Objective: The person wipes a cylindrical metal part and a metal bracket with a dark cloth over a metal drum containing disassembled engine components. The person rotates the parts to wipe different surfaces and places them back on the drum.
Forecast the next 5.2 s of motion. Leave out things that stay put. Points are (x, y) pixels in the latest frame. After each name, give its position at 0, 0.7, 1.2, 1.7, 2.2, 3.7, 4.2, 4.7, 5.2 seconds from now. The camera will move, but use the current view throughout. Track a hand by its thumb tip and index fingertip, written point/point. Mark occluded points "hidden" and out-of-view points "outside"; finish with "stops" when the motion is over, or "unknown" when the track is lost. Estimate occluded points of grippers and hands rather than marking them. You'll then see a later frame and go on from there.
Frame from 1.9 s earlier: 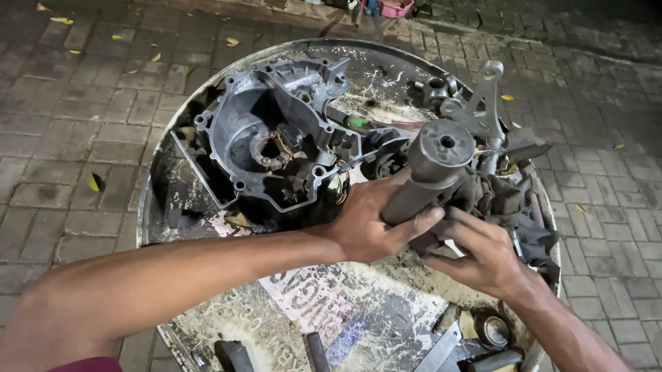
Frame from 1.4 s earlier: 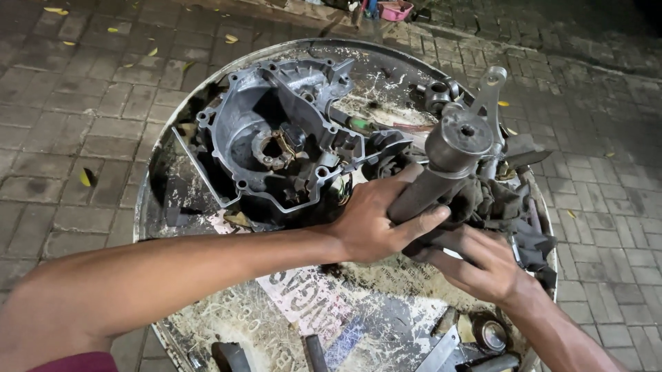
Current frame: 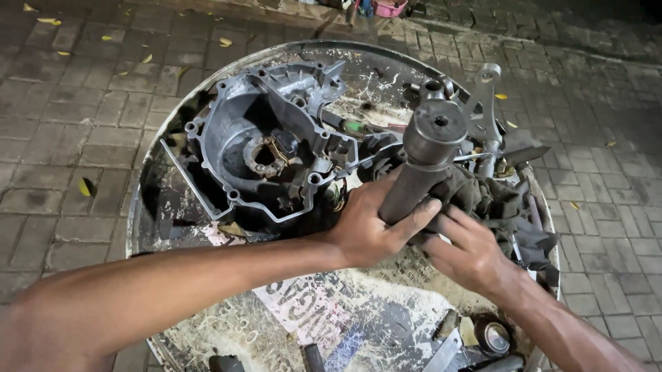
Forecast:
metal arm with cylindrical ends: (419, 174) (419, 166) (429, 165) (418, 169) (432, 182) (439, 185) (440, 184) stops
small dark abrasive cloth: (426, 234) (469, 215) (419, 243) (458, 221) (415, 248) (436, 228) (436, 231) (437, 230) (427, 236)
left hand: (437, 215)/(428, 215) (443, 207)/(428, 197) (443, 207)/(433, 181) (429, 213)/(422, 181) (439, 227)/(427, 201) (445, 227)/(427, 208) (452, 233)/(437, 205) (445, 227)/(431, 205) (443, 223)/(428, 201)
right hand: (422, 239)/(422, 245) (441, 234)/(455, 232) (426, 257)/(425, 257) (444, 242)/(443, 235) (415, 258)/(411, 262) (420, 244)/(421, 240) (427, 244)/(428, 239) (424, 244)/(422, 244) (413, 245)/(416, 250)

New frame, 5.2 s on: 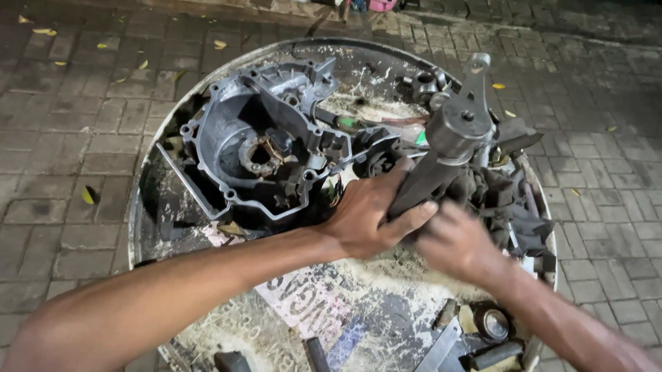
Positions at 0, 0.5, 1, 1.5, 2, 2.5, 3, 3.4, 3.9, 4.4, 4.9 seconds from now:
metal arm with cylindrical ends: (432, 169) (416, 164) (417, 164) (419, 160) (438, 198) (428, 182) (421, 168) (433, 184) (424, 184) (427, 183) (426, 178)
small dark abrasive cloth: (424, 227) (441, 196) (521, 155) (518, 155) (512, 161) (503, 163) (468, 192) (430, 221) (418, 223) (420, 224) (413, 222)
left hand: (436, 213)/(422, 192) (431, 200)/(418, 191) (417, 202)/(425, 177) (417, 202)/(429, 169) (433, 229)/(427, 221) (429, 205)/(407, 225) (419, 198)/(409, 225) (441, 212)/(430, 218) (429, 216)/(434, 201) (430, 213)/(437, 198) (414, 213)/(426, 211)
right hand: (411, 236)/(413, 241) (432, 213)/(436, 204) (507, 161)/(506, 150) (503, 165)/(498, 160) (480, 166)/(484, 164) (479, 168)/(476, 167) (454, 201)/(455, 199) (426, 236)/(422, 237) (415, 245)/(414, 248) (410, 236)/(410, 239) (406, 239)/(397, 238)

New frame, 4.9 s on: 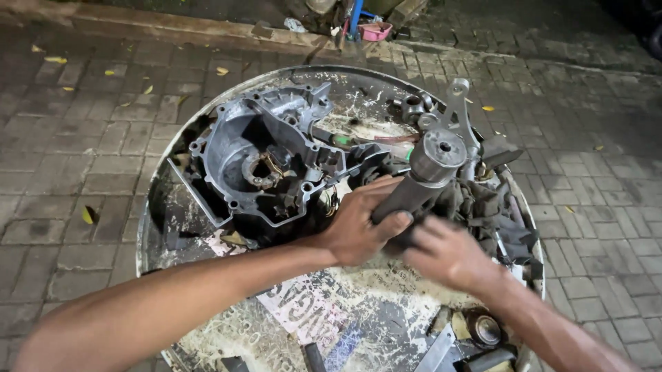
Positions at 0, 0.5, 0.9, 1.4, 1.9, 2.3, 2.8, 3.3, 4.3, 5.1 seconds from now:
metal arm with cylindrical ends: (416, 190) (421, 191) (419, 191) (419, 191) (419, 194) (418, 194) (423, 203) (423, 289) (447, 214) (434, 212)
small dark abrasive cloth: (408, 236) (407, 240) (400, 249) (439, 213) (502, 172) (467, 202) (487, 209) (410, 274) (447, 200) hidden
left hand: (405, 219)/(418, 222) (421, 217)/(424, 217) (419, 212)/(426, 217) (418, 225)/(413, 233) (406, 220)/(432, 205) (408, 220)/(434, 190) (430, 244)/(438, 194) (415, 268)/(432, 254) (432, 252)/(437, 187) (486, 253)/(472, 226)
right hand: (401, 251)/(393, 251) (393, 261)/(396, 259) (389, 267)/(386, 270) (423, 213)/(430, 224) (491, 188)/(489, 180) (450, 207)/(451, 198) (472, 249)/(480, 190) (390, 282)/(398, 271) (429, 218)/(436, 209) (392, 197)/(400, 188)

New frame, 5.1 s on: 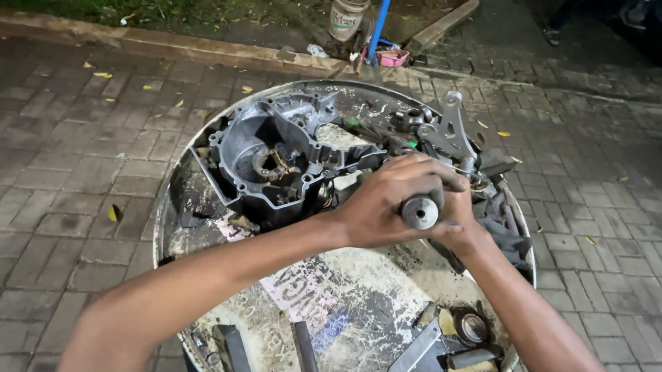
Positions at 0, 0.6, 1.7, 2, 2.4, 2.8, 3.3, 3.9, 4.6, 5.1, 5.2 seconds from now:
metal arm with cylindrical ends: (417, 202) (396, 213) (398, 205) (397, 206) (396, 206) (396, 205) (395, 204) (396, 205) stops
small dark abrasive cloth: hidden hidden (450, 203) (455, 207) (453, 207) (451, 203) (465, 198) (444, 228) (418, 235) stops
left hand: (456, 233)/(446, 210) (419, 254)/(409, 225) (425, 254)/(413, 222) (423, 254)/(412, 221) (422, 249)/(412, 223) (421, 248)/(407, 218) (420, 248)/(403, 223) (417, 240)/(425, 203) (415, 242)/(397, 238) (419, 248)/(412, 229) (416, 239)/(428, 215)
right hand: (383, 192)/(390, 183) (398, 222)/(395, 198) (436, 213)/(431, 208) (462, 217)/(449, 192) (447, 215)/(448, 212) (439, 231)/(464, 223) (465, 200)/(459, 201) (411, 232)/(438, 239) (392, 240)/(395, 228) (391, 244)/(403, 232) (390, 238)/(403, 223)

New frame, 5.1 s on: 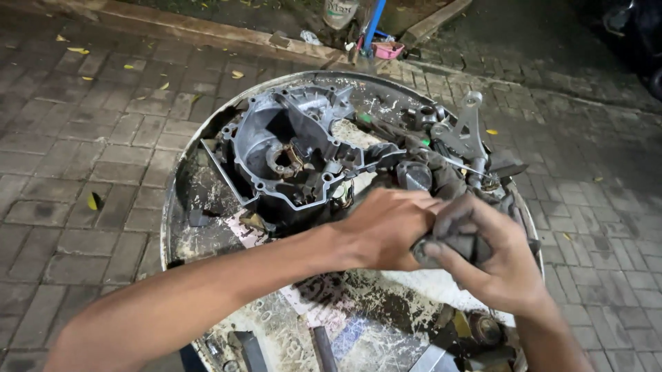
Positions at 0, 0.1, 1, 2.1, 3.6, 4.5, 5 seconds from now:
metal arm with cylindrical ends: (419, 214) (419, 211) (412, 192) (399, 234) (396, 242) stops
silver metal bracket with foot peg: (463, 134) (463, 134) (463, 134) (463, 134) (463, 134) (506, 125) (551, 124)
small dark abrasive cloth: (455, 246) (455, 242) (485, 168) (526, 165) (513, 116) (533, 127) (594, 142)
left hand: (446, 252)/(437, 233) (445, 244)/(454, 218) (445, 227)/(445, 170) (378, 343)/(413, 280) (446, 325)/(428, 314) (409, 238)/(416, 233) (407, 266)/(382, 243)
right hand: (425, 250)/(438, 238) (422, 243)/(437, 229) (463, 161)/(465, 147) (509, 146)/(515, 146) (521, 124)/(519, 120) (519, 103)/(528, 106) (581, 113)/(646, 122)

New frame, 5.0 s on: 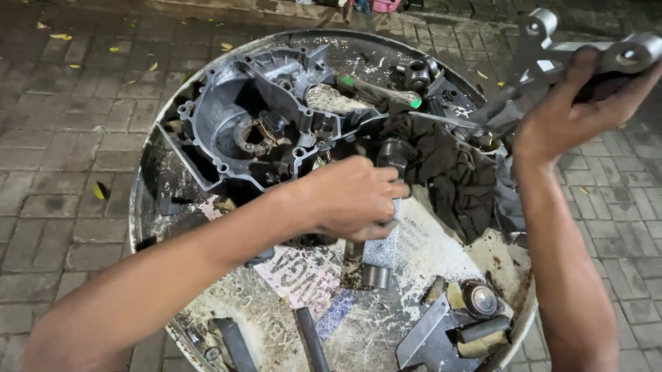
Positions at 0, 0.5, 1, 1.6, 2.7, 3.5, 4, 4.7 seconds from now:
metal arm with cylindrical ends: (385, 217) (383, 209) (364, 205) (347, 218) stops
silver metal bracket with foot peg: (548, 70) (545, 58) (603, 44) (456, 132) (404, 216) (401, 222) stops
small dark abrasive cloth: (600, 87) (598, 80) (650, 81) (523, 104) (473, 113) (450, 153) (437, 149) (438, 169)
left hand: (390, 240)/(363, 218) (366, 301)/(394, 271) (340, 272)/(371, 271) (419, 250)/(387, 223) (417, 186)/(390, 205) (420, 195)/(410, 179) (416, 199)/(399, 206) (412, 219)/(390, 210)
right hand: (586, 53)/outside (606, 54)/outside outside (510, 88)/(503, 88) (501, 114)/(452, 110) (439, 176)/(433, 153) (417, 173)/(419, 151) (428, 191)/(416, 169)

